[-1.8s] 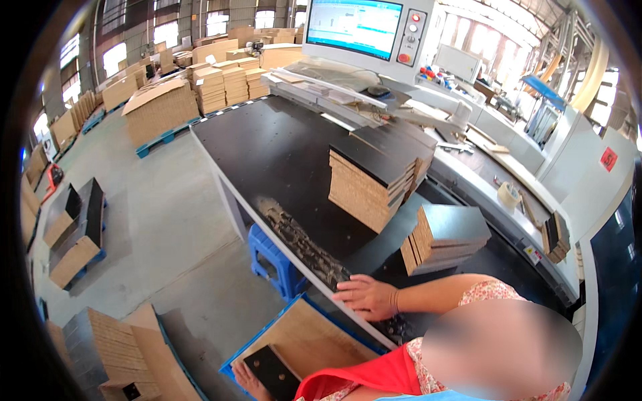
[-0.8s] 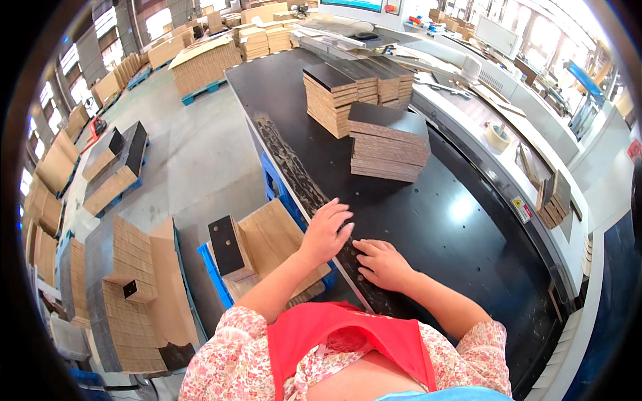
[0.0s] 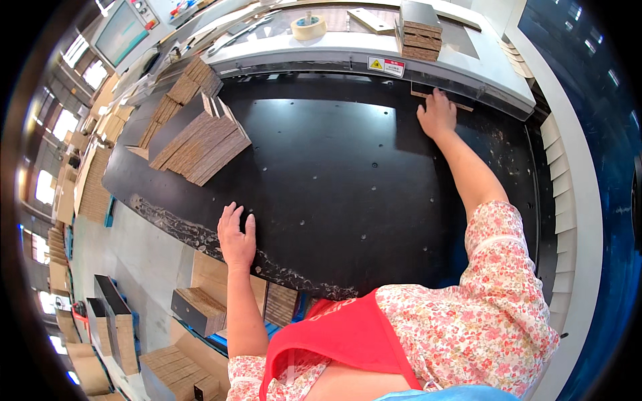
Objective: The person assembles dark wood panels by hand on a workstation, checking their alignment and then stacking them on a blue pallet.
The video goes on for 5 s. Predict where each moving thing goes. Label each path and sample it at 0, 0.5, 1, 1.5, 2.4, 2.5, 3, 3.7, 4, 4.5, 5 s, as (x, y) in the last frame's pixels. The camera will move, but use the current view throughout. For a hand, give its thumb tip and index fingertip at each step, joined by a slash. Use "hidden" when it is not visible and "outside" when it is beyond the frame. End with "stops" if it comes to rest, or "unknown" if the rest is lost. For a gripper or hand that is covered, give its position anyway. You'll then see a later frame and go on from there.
dark panel with two drilled holes: (441, 97) (326, 161) (231, 228) (230, 230) (257, 216) (284, 209) (332, 203) (336, 178) (334, 171) (331, 163) (325, 169)
plain dark wood panel: (179, 124) (179, 124) (179, 124) (168, 136) (363, 105) (409, 126) (464, 189) (478, 164) (498, 129) (512, 117) (511, 118)
left hand: (250, 216)/(240, 207) (288, 215)/(265, 187) (300, 211)/(280, 187) (300, 209)/(278, 185) (293, 210)/(273, 186) (292, 209)/(273, 186) (284, 208)/(267, 185) (280, 212)/(266, 188) (275, 214)/(262, 189) (270, 215)/(257, 191) (269, 218)/(253, 194)
right hand: (419, 109)/(428, 98) (356, 171)/(349, 161) (200, 147)/(191, 125) (188, 135)/(190, 117) (377, 95)/(364, 95) (424, 118)/(411, 112) (490, 204)/(488, 194) (480, 179)/(479, 175) (503, 142)/(501, 142) (518, 127)/(521, 130) (493, 113)/(515, 125)

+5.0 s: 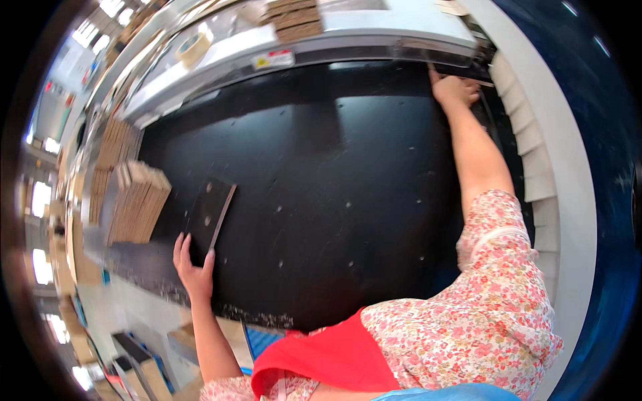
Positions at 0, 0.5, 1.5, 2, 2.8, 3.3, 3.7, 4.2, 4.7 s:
dark panel with two drilled holes: (210, 217) (215, 212) (398, 88) (436, 70) (469, 68) (468, 72) (396, 78) (368, 91) (281, 215)
left hand: (209, 252)/(188, 234) (219, 243)/(194, 228) (215, 232)/(197, 223) unknown
right hand: (434, 69)/(466, 77) (442, 71)/(464, 83) (408, 112)/(412, 59) (441, 87)/(439, 81) (459, 78)/(464, 75) (457, 89)/(464, 87) (418, 86)/(419, 65) (400, 82)/(389, 76) (318, 196)/(311, 193)

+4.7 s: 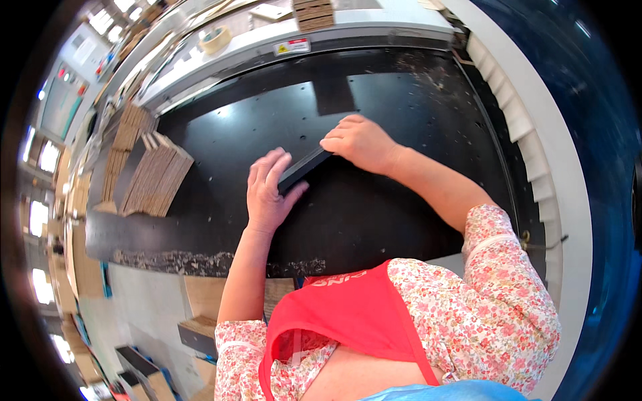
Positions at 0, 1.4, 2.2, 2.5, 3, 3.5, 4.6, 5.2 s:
dark panel with two drilled holes: (306, 166) (301, 122) (302, 123) (302, 124) (303, 124) (298, 133) (266, 166) (275, 164)
yellow air blow gun: (528, 244) (424, 202) (396, 261) (515, 228) (521, 240) stops
left hand: (293, 187)/(276, 158) (290, 136)/(279, 123) (291, 138)/(281, 121) (285, 136)/(277, 120) (284, 137)/(279, 122) (281, 148)/(278, 138) (260, 181)/(255, 165) (280, 188)/(269, 164)
right hand: (337, 146)/(331, 144) (430, 215)/(444, 220) (412, 266)/(422, 263) (499, 219)/(500, 221) (504, 229)/(520, 234) (416, 217)/(422, 216) (353, 188)/(350, 178) (364, 180)/(366, 168)

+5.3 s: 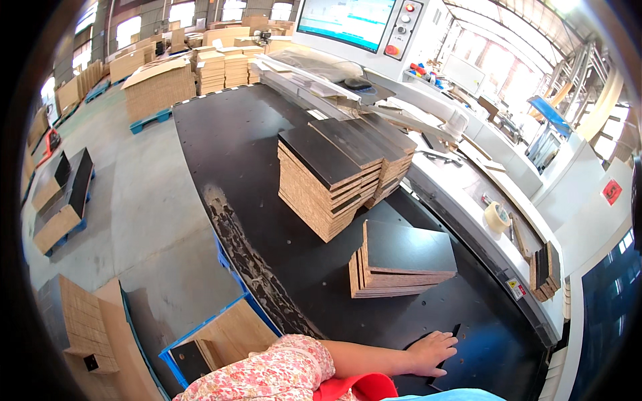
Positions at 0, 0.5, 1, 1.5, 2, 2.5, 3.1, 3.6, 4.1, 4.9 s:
dark panel with two drilled holes: (456, 358) (455, 358) (456, 359) (454, 360) (453, 358) (447, 350) (447, 340) (428, 342) (427, 350) (427, 350)
plain dark wood panel: (409, 249) (409, 249) (409, 249) (409, 249) (409, 249) (409, 249) (409, 249) (409, 249) (409, 249) (463, 259)
left hand: (442, 373)/(452, 352) (442, 373)/(452, 353) (444, 373)/(453, 353) (442, 373)/(452, 353) (439, 367)/(451, 353) (431, 352)/(444, 345) (416, 337)/(431, 331) (404, 338)/(410, 327) (395, 268)/(397, 233) (438, 268)/(420, 259)
right hand: (469, 400)/(474, 393) outside/(475, 395) outside/(474, 396) outside/(474, 397) outside/(470, 399) outside/(465, 396) outside/(453, 393) outside/(446, 399) stops

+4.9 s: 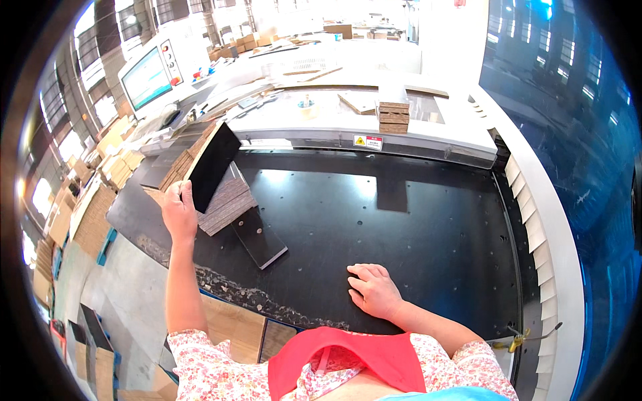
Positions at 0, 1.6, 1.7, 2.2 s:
plain dark wood panel: (213, 165) (368, 225) (368, 226) (390, 231)
left hand: (189, 183)/(187, 186) (351, 232)/(361, 228) (351, 232)/(361, 229) (357, 236)/(367, 232)
right hand: (353, 291)/(352, 281) (385, 257)/(385, 238) (386, 257)/(386, 238) (393, 252)/(391, 240)

